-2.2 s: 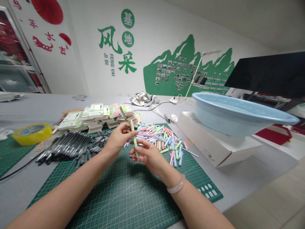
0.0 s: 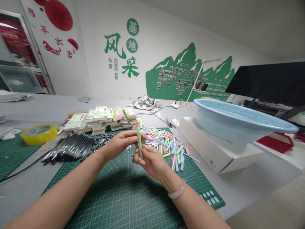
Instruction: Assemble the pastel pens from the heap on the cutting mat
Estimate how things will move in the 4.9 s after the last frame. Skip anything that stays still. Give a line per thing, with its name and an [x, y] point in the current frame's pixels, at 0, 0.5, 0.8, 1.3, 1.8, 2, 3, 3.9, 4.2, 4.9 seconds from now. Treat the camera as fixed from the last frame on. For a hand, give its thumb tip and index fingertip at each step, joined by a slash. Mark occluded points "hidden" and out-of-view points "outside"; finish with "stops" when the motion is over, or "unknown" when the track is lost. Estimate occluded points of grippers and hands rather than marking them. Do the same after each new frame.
light green pen: [140, 143] [141, 142] [142, 142] [142, 143] [140, 143] [142, 143] [142, 147] [139, 141] [139, 141] [123, 141]
left hand: [139, 139]/[145, 139] [143, 136]/[142, 125] [142, 136]/[142, 124] [143, 135]/[146, 127] [140, 135]/[145, 136] [139, 132]/[146, 130] [144, 136]/[148, 139] [134, 132]/[138, 134] [134, 132]/[138, 134] [129, 133]/[125, 136]
right hand: [144, 148]/[138, 152] [144, 146]/[138, 149] [144, 146]/[139, 148] [144, 146]/[139, 149] [143, 148]/[140, 155] [145, 145]/[140, 151] [142, 149]/[141, 149] [145, 148]/[141, 140] [146, 149]/[141, 140] [157, 138]/[155, 137]

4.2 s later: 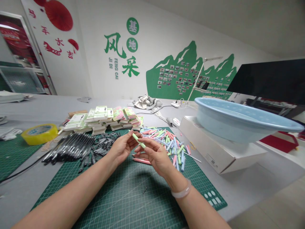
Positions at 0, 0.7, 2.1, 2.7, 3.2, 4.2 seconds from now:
light green pen: [139, 141] [123, 141] [131, 135] [128, 141] [130, 140] [132, 139]
left hand: [134, 132]/[138, 134] [129, 133]/[125, 136] [133, 134]/[132, 137] [131, 138]/[128, 137] [142, 142]/[144, 143] [145, 148]/[147, 149]
right hand: [145, 149]/[141, 140] [156, 137]/[155, 136] [143, 149]/[145, 134] [175, 131]/[175, 127] [174, 133]/[171, 130] [168, 158]/[163, 156]

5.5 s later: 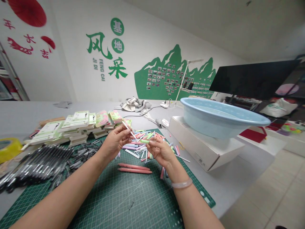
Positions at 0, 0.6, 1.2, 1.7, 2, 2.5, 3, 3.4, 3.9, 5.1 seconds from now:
light green pen barrel: [145, 142] [162, 133] [165, 132] [169, 131] [168, 133] [169, 133] [169, 133] [164, 137] [145, 142] [145, 144]
white pen refill: [130, 130] [136, 155] hidden hidden hidden hidden hidden hidden hidden hidden
white pen refill: hidden hidden hidden hidden hidden hidden hidden [159, 151] [136, 143] [137, 144]
left hand: [131, 131]/[132, 129] [132, 153]/[135, 155] [148, 155]/[150, 157] [143, 145]/[144, 146] [158, 152]/[161, 153] [161, 153]/[163, 155] [158, 155]/[159, 158] [156, 155]/[155, 154] [133, 146]/[133, 145] [135, 148]/[135, 145]
right hand: [150, 142]/[151, 140] [165, 133]/[168, 132] [167, 134]/[170, 133] [171, 133]/[174, 133] [170, 134]/[173, 133] [171, 133]/[174, 134] [171, 134]/[174, 134] [166, 136]/[169, 133] [143, 145]/[145, 138] [143, 144]/[145, 142]

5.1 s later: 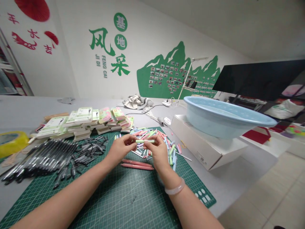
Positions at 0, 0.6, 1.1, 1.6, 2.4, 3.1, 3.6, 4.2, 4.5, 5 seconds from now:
light green pen barrel: [150, 141] [139, 141] [143, 145] [142, 142] [140, 144] [137, 146] [137, 146] [138, 145] [141, 141] [142, 141]
left hand: [139, 145]/[139, 142] [135, 142]/[136, 141] [131, 147]/[136, 147] [132, 148]/[135, 148] [136, 136]/[137, 133] [137, 139]/[138, 137] [137, 140]/[138, 140] [137, 139]/[139, 136] [135, 137]/[137, 134] [137, 141]/[143, 129]
right hand: [146, 141]/[149, 139] [143, 145]/[142, 138] [144, 146]/[141, 141] [143, 145]/[142, 141] [141, 148]/[139, 143] [137, 151]/[136, 145] [137, 151]/[136, 145] [137, 151]/[136, 145] [141, 147]/[139, 141] [141, 146]/[139, 141]

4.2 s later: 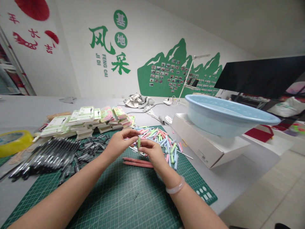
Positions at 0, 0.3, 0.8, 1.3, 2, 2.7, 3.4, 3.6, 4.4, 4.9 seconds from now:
light green pen barrel: [139, 144] [142, 139] [144, 140] [140, 139] [136, 144] [151, 135] [151, 134] [146, 139] [140, 143] [140, 143]
left hand: [139, 138]/[140, 134] [136, 135]/[139, 132] [138, 139]/[144, 128] [141, 137]/[142, 135] [138, 136]/[137, 137] [138, 149]/[138, 151] [137, 136]/[139, 133] [134, 132]/[136, 129] [140, 139]/[147, 136] [141, 132]/[141, 133]
right hand: [139, 149]/[138, 143] [142, 145]/[141, 140] [143, 145]/[141, 139] [142, 145]/[139, 140] [142, 143]/[139, 140] [151, 138]/[150, 133] [150, 139]/[150, 134] [146, 143]/[144, 138] [141, 149]/[138, 144] [141, 149]/[139, 142]

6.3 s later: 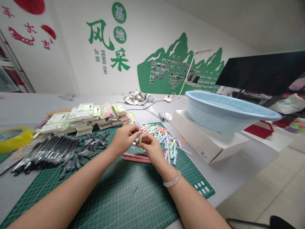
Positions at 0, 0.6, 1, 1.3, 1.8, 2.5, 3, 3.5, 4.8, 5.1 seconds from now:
light green pen barrel: [140, 139] [138, 144] [139, 141] [138, 141] [136, 143] [136, 143] [141, 141] [158, 132] stops
left hand: [141, 132]/[140, 136] [142, 136]/[139, 140] [140, 133]/[139, 136] [140, 131]/[137, 136] [137, 128]/[132, 134] [137, 128]/[132, 133] [142, 130]/[139, 134] [150, 126]/[153, 124] [152, 144]/[154, 144] [153, 138]/[152, 140]
right hand: [138, 145]/[140, 139] [135, 149]/[138, 145] [136, 146]/[138, 141] [136, 147]/[137, 140] [137, 144]/[134, 140] [138, 144]/[133, 140] [140, 141]/[139, 135] [161, 126]/[157, 129] stops

